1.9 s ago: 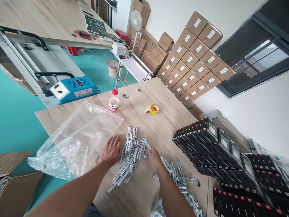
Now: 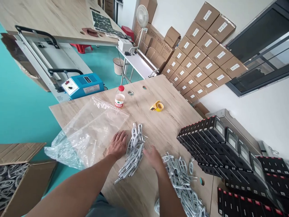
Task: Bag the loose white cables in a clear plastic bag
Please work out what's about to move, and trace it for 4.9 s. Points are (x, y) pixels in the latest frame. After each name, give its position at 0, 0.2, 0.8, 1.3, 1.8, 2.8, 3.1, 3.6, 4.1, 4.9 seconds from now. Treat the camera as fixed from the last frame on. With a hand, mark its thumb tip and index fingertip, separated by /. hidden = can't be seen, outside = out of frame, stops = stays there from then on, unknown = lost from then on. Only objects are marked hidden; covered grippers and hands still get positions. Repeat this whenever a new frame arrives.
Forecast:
small bunch of white cables: (139, 154) (139, 154) (166, 161) (165, 161) (165, 161) (165, 161) (165, 161) (165, 161) (165, 161) hidden
bunch of coiled white cables: (128, 169) (128, 169) (128, 169) (129, 170) (139, 162) (133, 166) (149, 198) (149, 196) stops
right hand: (150, 153)/(155, 148) (136, 154)/(140, 146) (160, 164)/(164, 157) (136, 163)/(137, 163) (148, 160)/(146, 164) (138, 167)/(136, 162) (146, 182)/(145, 176) (141, 151)/(142, 144) (145, 152)/(144, 153) (148, 136)/(147, 137)

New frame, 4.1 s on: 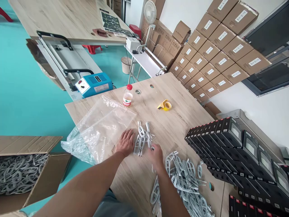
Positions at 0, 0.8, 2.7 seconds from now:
right hand: (151, 151)/(151, 151) (155, 134)/(154, 135) outside

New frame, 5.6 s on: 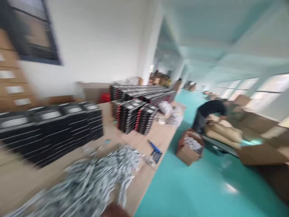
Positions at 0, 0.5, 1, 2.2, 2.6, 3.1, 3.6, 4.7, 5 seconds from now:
large handful of white cables: hidden (91, 197) (96, 204) outside outside outside outside outside hidden

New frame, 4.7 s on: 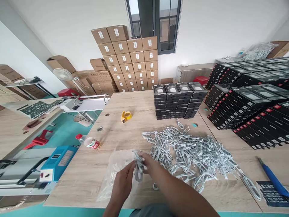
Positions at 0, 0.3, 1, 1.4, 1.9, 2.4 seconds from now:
clear plastic zip bag: (116, 171) (125, 167) (129, 165) (131, 163) (131, 165) (144, 161)
large handful of white cables: (139, 165) (126, 162) (117, 174) (123, 166) (125, 168) (131, 163)
handful of white cables: hidden hidden (200, 151) (200, 151) (203, 153) (207, 154)
left hand: (133, 164)/(136, 160) (116, 152)/(117, 150) (140, 152)/(138, 152) (147, 154)/(141, 161) (152, 159)/(149, 164) (150, 153)/(146, 159)
right hand: (132, 153)/(131, 161) (121, 156)/(128, 145) (184, 143)/(184, 137) (191, 150)/(202, 141) (197, 156)/(200, 145) (199, 156)/(205, 147)

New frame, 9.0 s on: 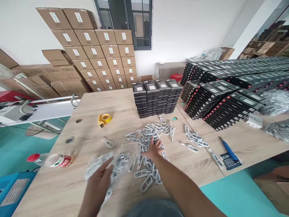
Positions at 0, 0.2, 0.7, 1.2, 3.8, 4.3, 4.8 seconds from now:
clear plastic zip bag: (105, 173) (110, 174) (112, 172) (115, 172) (104, 175) (97, 181) (88, 188)
large handful of white cables: (100, 175) (103, 175) (105, 174) (106, 177) (103, 175) (103, 179) (103, 183)
coiled white cable: hidden hidden hidden hidden (179, 193) (162, 175) (165, 173)
right hand: (144, 155)/(153, 137) (146, 154)/(154, 136) (147, 151)/(152, 135) (155, 139)/(160, 135) (139, 142)/(140, 142) (158, 184)/(154, 173) (143, 177)/(136, 156)

